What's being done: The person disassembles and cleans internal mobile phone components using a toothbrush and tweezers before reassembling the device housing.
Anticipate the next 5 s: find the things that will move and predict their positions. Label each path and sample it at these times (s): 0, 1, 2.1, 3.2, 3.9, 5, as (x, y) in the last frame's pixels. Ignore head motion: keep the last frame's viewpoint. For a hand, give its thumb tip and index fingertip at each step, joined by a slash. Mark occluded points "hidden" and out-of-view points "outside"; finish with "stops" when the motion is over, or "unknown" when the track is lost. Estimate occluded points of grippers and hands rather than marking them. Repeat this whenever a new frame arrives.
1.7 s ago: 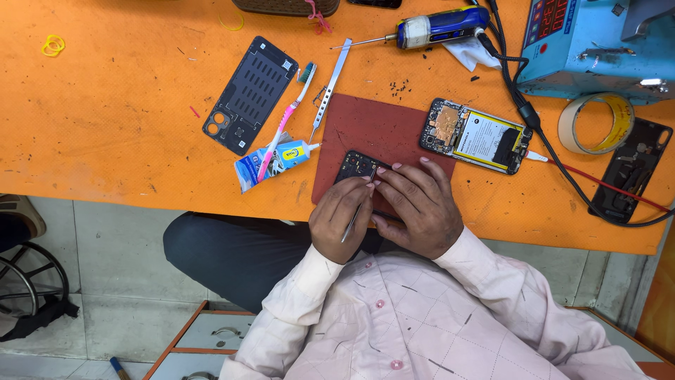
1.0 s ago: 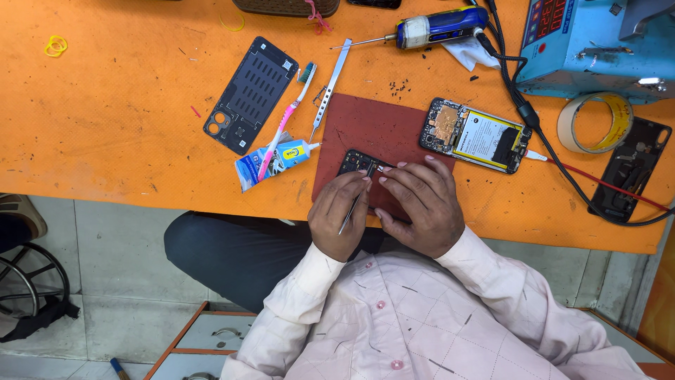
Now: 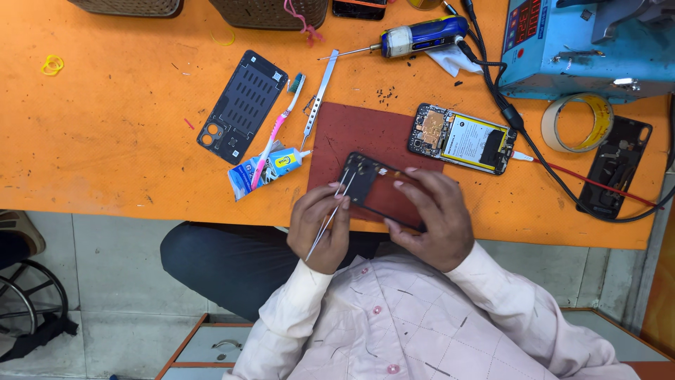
black phone midframe: (388, 191) (473, 120) (483, 114) stops
plain steel tweezers: (329, 217) (336, 178) (334, 155) stops
smartphone with cracked screen: (360, 8) (360, 8) hidden (362, 121) (374, 219) (375, 202)
orange rubber band: (360, 3) (360, 3) hidden (408, 68) (382, 185) (380, 167)
orange rubber band: hidden hidden hidden (330, 161) (368, 260) (374, 239)
left hand: (346, 198)/(336, 197) (337, 183)/(340, 168) outside (356, 183)/(359, 180) (374, 223)/(371, 212) (377, 196)/(363, 201)
right hand: (391, 221)/(400, 184) (454, 163)/(478, 122) (452, 182)/(479, 148) (443, 210)/(421, 153) (390, 196)/(381, 167) (409, 170)/(412, 152)

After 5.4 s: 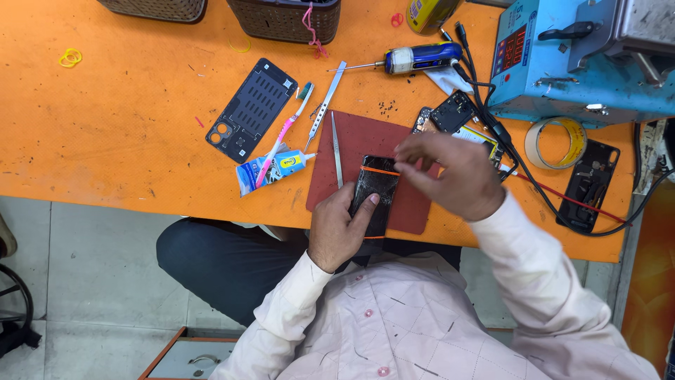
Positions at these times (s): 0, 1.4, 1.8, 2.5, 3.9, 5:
smartphone with cracked screen: (374, 203) (381, 221) (382, 215) (380, 221) (373, 204) (380, 214)
orange rubber band: (381, 171) (390, 178) (400, 179) (407, 187) (376, 167) (418, 152)
orange rubber band: (372, 237) (378, 243) (378, 244) (371, 252) (371, 238) (369, 248)
left hand: (376, 196)/(363, 200) (385, 203)/(371, 170) (382, 204)/(371, 173) (380, 210)/(380, 176) (372, 197)/(364, 166) (376, 206)/(372, 173)
right hand: (401, 168)/(402, 151) (387, 160)/(393, 143) (420, 143)/(420, 135) (460, 136)/(463, 129) (392, 172)/(394, 156) (428, 146)/(418, 133)

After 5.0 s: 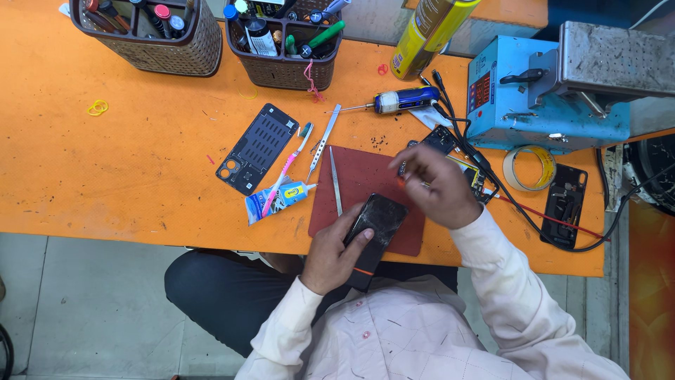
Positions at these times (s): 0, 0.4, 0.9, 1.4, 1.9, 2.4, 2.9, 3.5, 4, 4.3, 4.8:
smartphone with cracked screen: (371, 239) (341, 225) (337, 214) (349, 213) (361, 233) (358, 232) (352, 231) (325, 216) (363, 227) (372, 228) (386, 236)
blue back cover with round camera ring: hidden hidden hidden hidden hidden hidden hidden hidden (363, 227) (372, 228) (386, 236)
orange rubber band: (401, 182) (387, 195) (430, 224) (498, 220) stops
orange rubber band: (363, 271) (348, 257) (360, 237) (377, 218) (383, 209) (380, 214) (388, 219) (452, 218) (504, 218) (511, 218) (505, 218)
left hand: (367, 231)/(362, 202) (335, 217)/(327, 194) (331, 214)/(310, 190) (351, 218)/(333, 203) (377, 233)/(363, 211) (373, 229)/(362, 210) (365, 231)/(358, 211) (342, 217)/(325, 196) (370, 233)/(376, 209) (374, 234)/(386, 215) (377, 238)/(387, 223)
right hand: (410, 176)/(400, 165) (400, 190)/(393, 181) (440, 228)/(436, 220) (404, 229)/(408, 219) (387, 221)/(398, 206) (386, 222)/(404, 205) (404, 198)/(406, 187) (473, 220)/(470, 212) (500, 225)/(506, 208) (499, 218)/(509, 208) (403, 228)/(394, 220)

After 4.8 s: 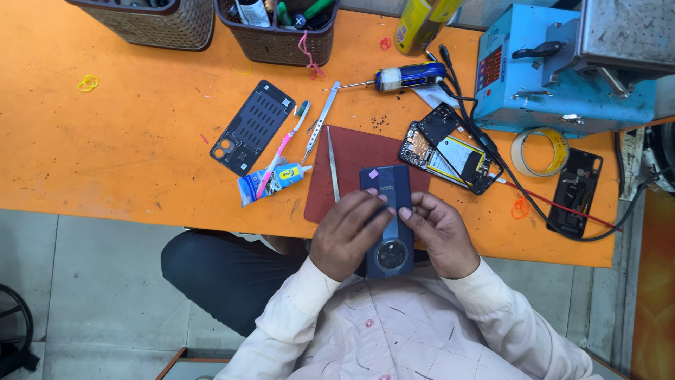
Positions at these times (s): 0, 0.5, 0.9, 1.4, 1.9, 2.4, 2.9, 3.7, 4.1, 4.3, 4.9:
plain steel tweezers: (332, 165) (332, 165) (323, 165) (304, 139) (298, 157) stops
smartphone with cracked screen: (387, 222) (397, 212) (393, 212) (382, 212) (362, 189) (358, 188) (363, 191) stops
blue back cover with round camera ring: (387, 222) (397, 212) (393, 212) (382, 212) (362, 189) (356, 190) (360, 194) stops
pink and white toothbrush: (282, 148) (277, 133) (261, 137) stops
blue glue tube: (271, 182) (268, 165) (237, 165) stops
left hand: (376, 225)/(387, 209) (285, 172)/(275, 157) (333, 174)/(320, 158) (317, 163)/(309, 148) (347, 193)/(337, 164) (331, 199)/(321, 174) (328, 198)/(321, 180) (327, 198)/(322, 179) (324, 196)/(322, 180) stops
right hand: (405, 213)/(397, 204) (413, 206)/(409, 200) (410, 206)/(408, 200) (400, 206)/(395, 200) (379, 188)/(372, 171) (362, 197)/(360, 179) (366, 202)/(369, 187) (344, 203)/(349, 186) (341, 198)/(345, 187) (346, 200)/(354, 188) (331, 199)/(340, 188)

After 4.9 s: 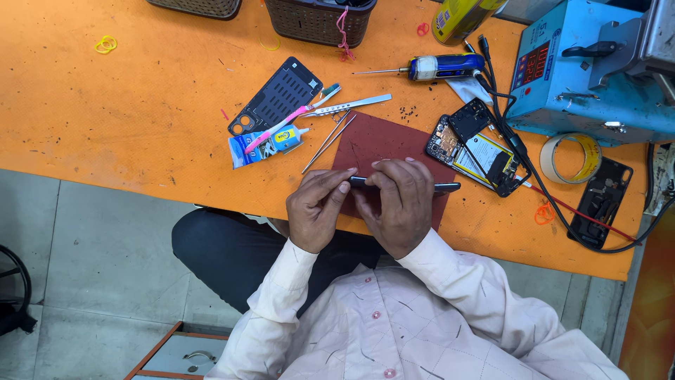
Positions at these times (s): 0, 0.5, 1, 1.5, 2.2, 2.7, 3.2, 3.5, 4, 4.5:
smartphone with cracked screen: (393, 185) (393, 185) (392, 184) (393, 184) (393, 183) (389, 177) (382, 184) stops
left hand: (348, 185)/(350, 170) (348, 184)/(351, 173) (348, 186)/(352, 175) (350, 189)/(352, 181) (350, 183)/(350, 177) (345, 182)/(347, 172) (335, 179)/(340, 169) stops
right hand: (358, 190)/(371, 179) (358, 191)/(370, 182) (357, 193)/(363, 182) (360, 196)/(365, 187) (362, 201)/(364, 195) (357, 200)/(360, 180) (352, 216)/(353, 171) (347, 211)/(340, 175) (344, 213)/(345, 177) (344, 214)/(348, 176)

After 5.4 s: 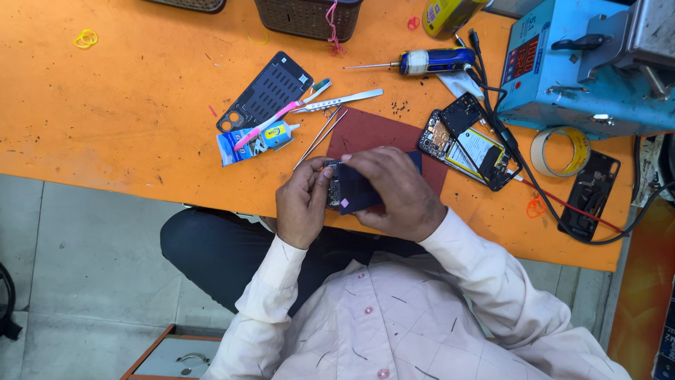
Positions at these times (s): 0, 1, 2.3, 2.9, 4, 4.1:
smartphone with cracked screen: (371, 183) (374, 182) (382, 184) (379, 182) (373, 203) (368, 203)
blue back cover with round camera ring: (379, 182) (375, 181) (384, 184) (381, 230) (421, 215) (417, 213)
left hand: (328, 170)/(329, 163) (327, 172)/(331, 155) (333, 169)/(341, 154) (336, 168)/(336, 156) (362, 215)/(362, 212) (358, 217)/(356, 216)
right hand: (358, 210)/(348, 159) (406, 202)/(421, 154) (400, 210)/(412, 152) (417, 234)/(421, 225) (435, 199)/(440, 176) (447, 201)/(441, 168)

